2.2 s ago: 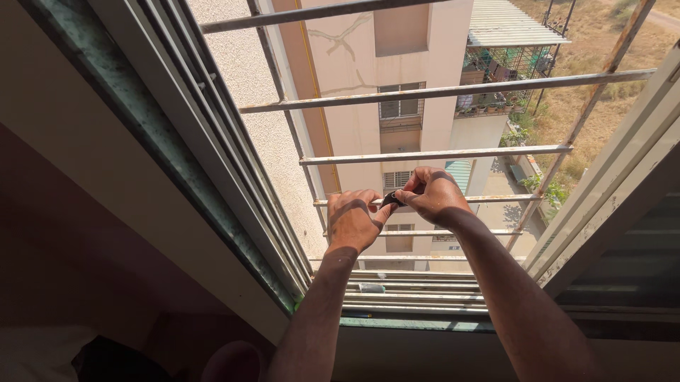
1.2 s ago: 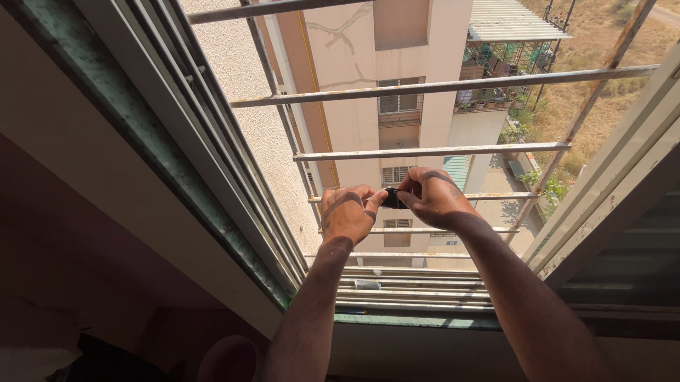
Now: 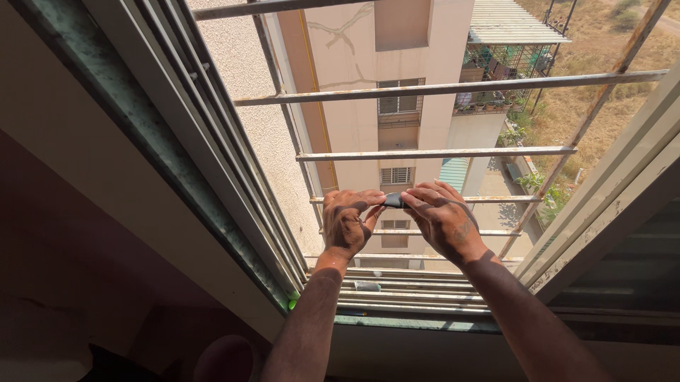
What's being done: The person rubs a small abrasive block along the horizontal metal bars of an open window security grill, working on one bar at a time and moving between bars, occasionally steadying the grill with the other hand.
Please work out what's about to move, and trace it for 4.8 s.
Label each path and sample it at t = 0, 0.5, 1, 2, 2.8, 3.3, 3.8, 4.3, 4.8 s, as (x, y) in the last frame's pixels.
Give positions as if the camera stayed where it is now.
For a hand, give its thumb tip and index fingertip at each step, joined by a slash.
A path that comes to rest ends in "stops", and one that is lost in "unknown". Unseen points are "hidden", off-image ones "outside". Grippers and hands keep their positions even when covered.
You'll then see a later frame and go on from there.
small folded black sandpaper: (395, 201) (390, 199) (409, 202) (421, 203) (432, 206) (514, 201) (451, 203) (374, 202) (331, 202)
left hand: (384, 208)/(386, 199) (383, 207)/(383, 200) (382, 213)/(376, 191) (380, 212)/(377, 191) (379, 218)/(381, 187) (379, 219)/(381, 188) (382, 221)/(382, 186) (351, 224)/(359, 197) (357, 263)/(355, 241)
right hand: (407, 212)/(401, 197) (399, 210)/(387, 195) (422, 209)/(413, 196) (432, 212)/(424, 198) (444, 215)/(433, 203) (513, 208)/(512, 199) (453, 210)/(452, 208) (376, 216)/(373, 209) (342, 219)/(338, 211)

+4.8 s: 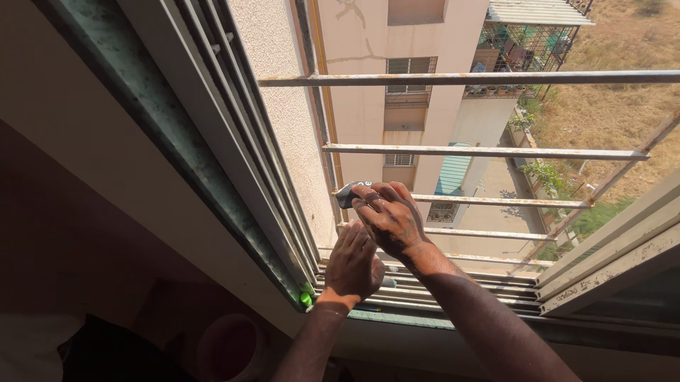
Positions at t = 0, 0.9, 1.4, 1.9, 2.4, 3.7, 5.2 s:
small folded black sandpaper: (352, 194) (489, 205) (483, 204) (385, 200) (406, 201) (362, 199) (440, 205)
left hand: (375, 259)/(374, 236) (386, 261)/(376, 218) (388, 263)/(376, 218) (392, 267)/(376, 220) (391, 266)/(378, 220) (393, 268)/(372, 229) (390, 271)/(380, 223)
right hand: (363, 213)/(359, 205) (496, 211)/(496, 211) (489, 215)/(489, 214) (393, 213)/(394, 208) (413, 212)/(414, 213) (374, 215)/(373, 208) (449, 216)/(449, 212)

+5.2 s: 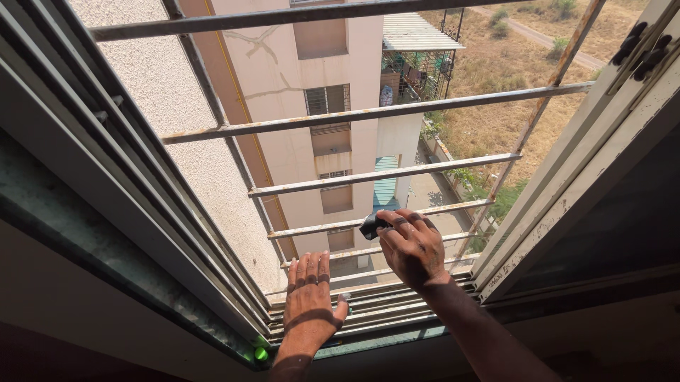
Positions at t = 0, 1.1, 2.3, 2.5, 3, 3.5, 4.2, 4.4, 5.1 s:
small folded black sandpaper: (373, 226) (325, 232) (402, 221) (353, 229) (286, 236) (335, 230) (456, 210) (463, 208) (450, 171)
left hand: (341, 299)/(322, 254) (341, 301)/(321, 249) (340, 301)/(321, 251) (340, 298)/(322, 251) (344, 297)/(319, 269) (341, 297)/(322, 248) stops
right hand: (383, 235)/(382, 231) (336, 240)/(333, 237) (410, 229)/(410, 226) (365, 238)/(362, 234) (301, 250)/(298, 247) (349, 239)/(344, 237) (464, 213)/(468, 215) (471, 214)/(473, 216) (444, 182)/(453, 171)

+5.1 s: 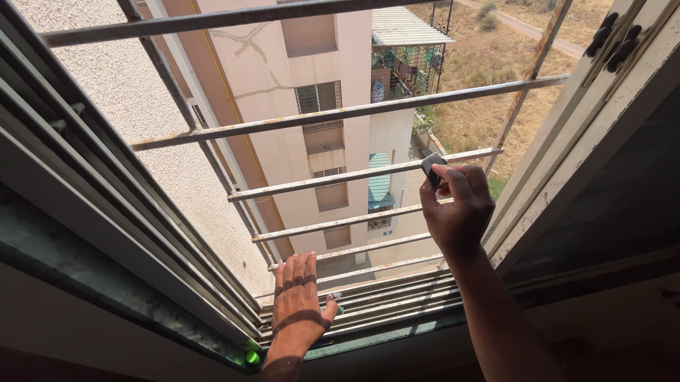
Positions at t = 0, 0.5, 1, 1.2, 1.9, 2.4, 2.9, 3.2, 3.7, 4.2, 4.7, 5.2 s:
small folded black sandpaper: (433, 169) (307, 192) (340, 183) (353, 180) (399, 168) (454, 155) (376, 163) (367, 168) (352, 176) (338, 183) (411, 167) (474, 157)
left hand: (330, 299)/(309, 251) (330, 298)/(309, 251) (331, 296)/(306, 258) (330, 297)/(306, 252) (329, 298)/(309, 251) (328, 298)/(309, 251) (329, 299)/(308, 251) (330, 298)/(309, 251) (311, 245)/(312, 228) (313, 197)/(297, 174) (315, 203)/(300, 176) (316, 205)/(300, 177)
right hand: (428, 180)/(436, 168) (301, 205)/(305, 191) (248, 207)/(240, 193) (270, 200)/(263, 190) (399, 174)/(402, 163) (455, 161)/(455, 149) (383, 180)/(377, 167) (325, 194)/(317, 180) (318, 199)/(310, 173) (340, 187)/(337, 173) (409, 171)/(409, 157) (481, 164)/(478, 145)

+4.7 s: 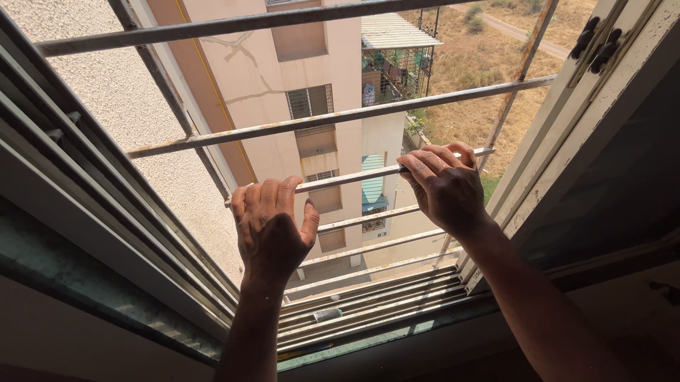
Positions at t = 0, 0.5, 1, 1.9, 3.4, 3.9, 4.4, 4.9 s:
small folded black sandpaper: (405, 169) (466, 157) (423, 165) (322, 190) (319, 187) (294, 193) (323, 187) (335, 185)
left hand: (311, 206)/(295, 179) (313, 208)/(296, 181) (314, 212)/(297, 181) (311, 213)/(317, 178) (307, 197)/(321, 175) (283, 207)/(296, 182) (314, 199)/(326, 176) (321, 192)/(337, 174)
right hand: (403, 172)/(402, 159) (472, 164)/(469, 145) (429, 170)/(421, 152) (325, 209)/(341, 190) (386, 179)/(417, 175) (381, 182)/(426, 126) (388, 155)/(407, 156) (390, 153)/(412, 167)

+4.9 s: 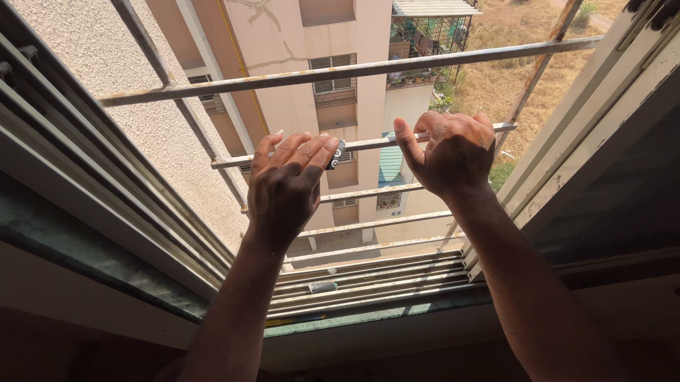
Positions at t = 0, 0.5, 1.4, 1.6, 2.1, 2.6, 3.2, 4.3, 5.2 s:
small folded black sandpaper: (334, 154) (270, 162) (370, 153) (322, 158) (269, 164) (246, 97) (435, 68) (276, 90) (500, 47)
left hand: (319, 160)/(336, 141) (256, 173)/(270, 149) (356, 158)/(373, 142) (312, 167)/(325, 146) (257, 176)/(269, 152) (240, 113)/(246, 91) (415, 86)/(435, 59) (264, 96)/(269, 92) (480, 80)/(490, 64)
right hand: (396, 122)/(421, 140) (400, 124)/(426, 148) (417, 118)/(428, 144) (416, 118)/(429, 145) (414, 119)/(428, 146) (413, 119)/(428, 147) (411, 123)/(424, 140) (412, 120)/(426, 144) (403, 131)/(420, 125)

